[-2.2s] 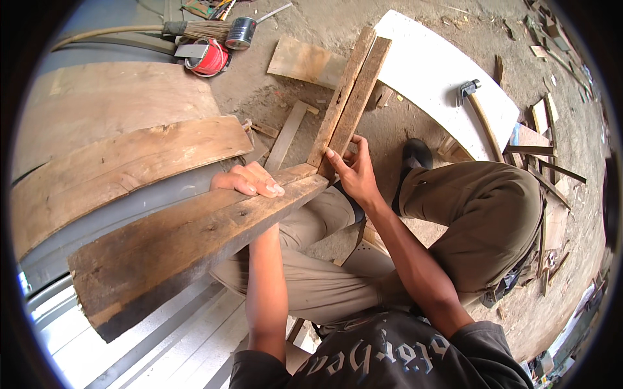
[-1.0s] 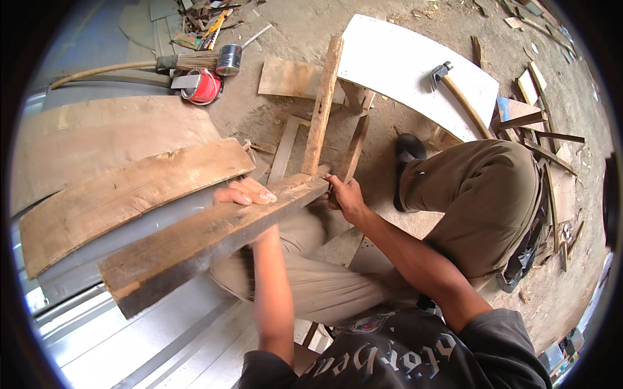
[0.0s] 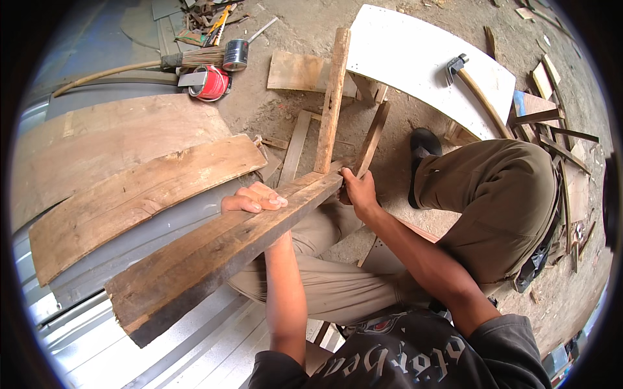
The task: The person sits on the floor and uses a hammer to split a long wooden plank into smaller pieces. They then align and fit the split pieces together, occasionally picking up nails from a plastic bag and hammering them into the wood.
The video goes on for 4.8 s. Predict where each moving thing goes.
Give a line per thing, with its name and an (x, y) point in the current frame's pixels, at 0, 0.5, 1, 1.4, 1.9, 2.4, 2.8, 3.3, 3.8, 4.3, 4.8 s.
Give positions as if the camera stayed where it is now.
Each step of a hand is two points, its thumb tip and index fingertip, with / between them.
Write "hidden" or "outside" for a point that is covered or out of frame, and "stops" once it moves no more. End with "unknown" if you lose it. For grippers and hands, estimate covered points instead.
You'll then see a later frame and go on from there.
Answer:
long wooden beam with attached crosspiece: (229, 220) (220, 217) (215, 209) (225, 219) (222, 219) (238, 216) (241, 220) (226, 212) (230, 211) (239, 213) (238, 216)
long wooden beam: (248, 234) (234, 238) (237, 227) (240, 237) (242, 234) (255, 229) (260, 235) (248, 229) (250, 226) (261, 223) (264, 223)
short wooden batten: (369, 146) (373, 142) (374, 142) (375, 144) (372, 143) (369, 132) (356, 144) (401, 92) (346, 96) (348, 99) (345, 94)
left hand: (223, 273)/(254, 206) (244, 216)/(264, 195) (249, 227)/(266, 190) (245, 227)/(262, 197) (248, 213)/(259, 199) (245, 215)/(257, 205) (239, 216)/(255, 209) (230, 241)/(254, 197) (240, 207)/(254, 198) (239, 208)/(254, 204) (237, 211)/(250, 209)
right hand: (343, 169)/(345, 174) (346, 163)/(344, 172) (349, 162)/(344, 165) (349, 164)/(344, 171) (345, 162)/(346, 175) (359, 156)/(356, 168) (346, 174)/(335, 184) (362, 123)/(366, 119) (333, 131)/(336, 132) (334, 135)/(339, 136) (333, 136)/(337, 137)

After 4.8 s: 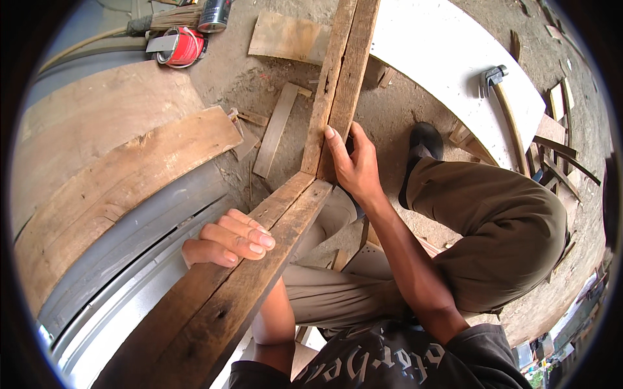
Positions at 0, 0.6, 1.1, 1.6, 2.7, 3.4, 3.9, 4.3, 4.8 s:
long wooden beam with attached crosspiece: (214, 272) (209, 271) (206, 267) (207, 255) (231, 244) (242, 257) (244, 254) (244, 254) (240, 245)
long wooden beam: (248, 280) (242, 282) (240, 278) (240, 277) (257, 271) (263, 276) (265, 272) (266, 271) (264, 277)
short wooden batten: (351, 78) (349, 85) (346, 85) (346, 82) (342, 78) (338, 82) (337, 82) (338, 82) (343, 83)
left hand: (212, 271)/(227, 257) (210, 267)/(229, 251) (207, 266)/(225, 249) (205, 265)/(225, 248) (341, 82)/(348, 85) (346, 99)/(343, 96) (346, 98)/(343, 95) (348, 99)/(345, 96) (354, 95)/(351, 95)
right hand: (330, 131)/(333, 129) (326, 138)/(331, 132) (317, 144)/(320, 135) (308, 149)/(310, 147) (308, 155)/(309, 155) (308, 159)/(309, 159) (310, 156)/(311, 155) (312, 153)/(311, 153) (324, 229)/(323, 214)

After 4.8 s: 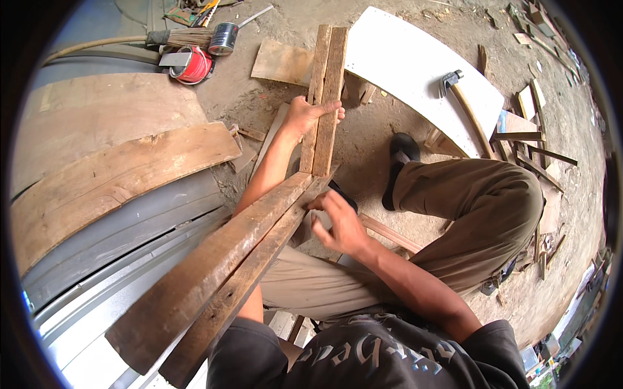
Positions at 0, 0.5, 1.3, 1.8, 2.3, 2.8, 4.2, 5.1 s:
long wooden beam with attached crosspiece: (238, 233) (228, 212) (241, 224) (241, 226) (242, 226) (244, 225) (231, 212) (217, 146)
long wooden beam: (260, 261) (260, 255) (257, 245) (256, 245) (257, 244) (267, 250) (248, 233) (225, 172)
short wooden batten: (331, 95) (330, 93) (331, 100) (330, 99) (328, 100) (326, 101) (336, 98) (353, 100)
left hand: (339, 103)/(337, 106) (337, 102)/(334, 104) (340, 114)/(336, 112) (339, 110)/(335, 112) (335, 110)/(333, 111) (333, 110)/(328, 111) (339, 108)/(338, 107) (309, 175)/(261, 156)
right hand: (316, 216)/(315, 202) (315, 213)/(308, 196) (317, 206)/(313, 187) (322, 197)/(322, 181) (325, 188)/(330, 164) (326, 183)/(323, 172) (317, 192)/(303, 159) (307, 179)/(302, 157)

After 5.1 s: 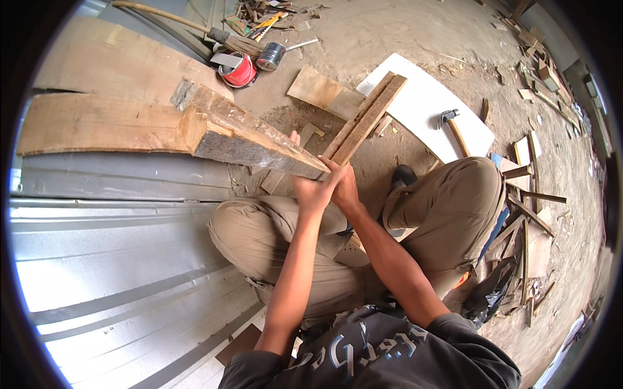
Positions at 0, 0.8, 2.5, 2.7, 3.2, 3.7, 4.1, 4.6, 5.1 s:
long wooden beam with attached crosspiece: (258, 126) (266, 75) (272, 80) (282, 88) (274, 106) (276, 107) (263, 110) (265, 110) (277, 103)
long wooden beam: (258, 149) (257, 91) (264, 100) (269, 107) (260, 122) (262, 123) (250, 127) (255, 126) (268, 116)
short wooden batten: (370, 122) (393, 146) (389, 140) (390, 146) (387, 147) (386, 144) (383, 145) (383, 141) (386, 138)
left hand: (328, 159)/(294, 138) (307, 127)/(304, 112) (314, 138)/(305, 118) (320, 145)/(312, 128) (327, 160)/(317, 143) (343, 169)/(323, 146) (339, 168)/(320, 151) (340, 169)/(322, 149) (346, 166)/(327, 149)
right hand: (319, 181)/(320, 160) (344, 158)/(342, 131) (361, 152)/(356, 133) (359, 161)/(351, 144) (360, 162)/(348, 145) (362, 162)/(349, 144) (363, 160)/(345, 138) (373, 144)/(359, 124) (376, 140)/(363, 127)

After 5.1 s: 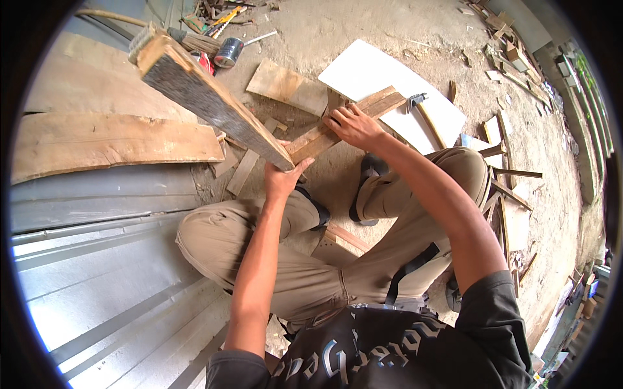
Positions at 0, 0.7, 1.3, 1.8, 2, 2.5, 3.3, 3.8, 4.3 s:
long wooden beam with attached crosspiece: (232, 100) (239, 93) (220, 140) (221, 144) (220, 140) (213, 141) (209, 119) stops
long wooden beam: (224, 116) (230, 104) (221, 164) (223, 166) (222, 162) (218, 163) (202, 154) (208, 142) (205, 152)
left hand: (310, 160)/(288, 144) (315, 155)/(296, 143) (321, 163)/(297, 146) (311, 153)/(295, 145) (306, 149)/(293, 144) (298, 144)/(285, 136) (288, 141)/(278, 130) stops
right hand: (339, 130)/(325, 117) (331, 131)/(320, 118) (326, 137)/(315, 124) (326, 136)/(318, 124) (326, 135)/(319, 124) (325, 132)/(318, 119) stops

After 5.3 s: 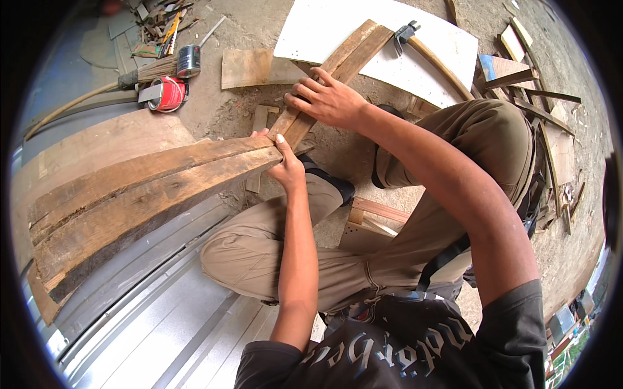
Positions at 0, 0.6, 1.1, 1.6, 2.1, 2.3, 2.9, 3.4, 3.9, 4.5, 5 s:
long wooden beam with attached crosspiece: (185, 159) (194, 155) (192, 158) (193, 160) (199, 162) (199, 173) (187, 156) (190, 155) (192, 158) (204, 177) (201, 176)
long wooden beam: (195, 183) (201, 178) (201, 180) (201, 183) (207, 184) (211, 194) (198, 178) (203, 179) (204, 181) (217, 198) (219, 203)
short wooden batten: (336, 84) (339, 82) (339, 83) (336, 84) (337, 81) (332, 77) (333, 76) (336, 75) (330, 75) (317, 81) (325, 80)
left hand: (281, 136)/(261, 132) (288, 135)/(269, 131) (314, 138)/(276, 131) (310, 138)/(272, 132) (306, 137)/(271, 133) (304, 136)/(269, 132) (305, 131)/(270, 127) (310, 131)/(275, 127) (305, 131)/(275, 127) (300, 135)/(268, 132) (306, 131)/(277, 129)
right hand: (309, 107)/(291, 96) (312, 108)/(288, 96) (313, 109)/(293, 99) (310, 110)/(292, 99) (310, 109)/(290, 99) (306, 108)/(288, 98) (307, 103)/(287, 93) (309, 101)/(288, 91) (308, 105)/(282, 92) (366, 126)/(365, 123) (311, 76)/(306, 82)

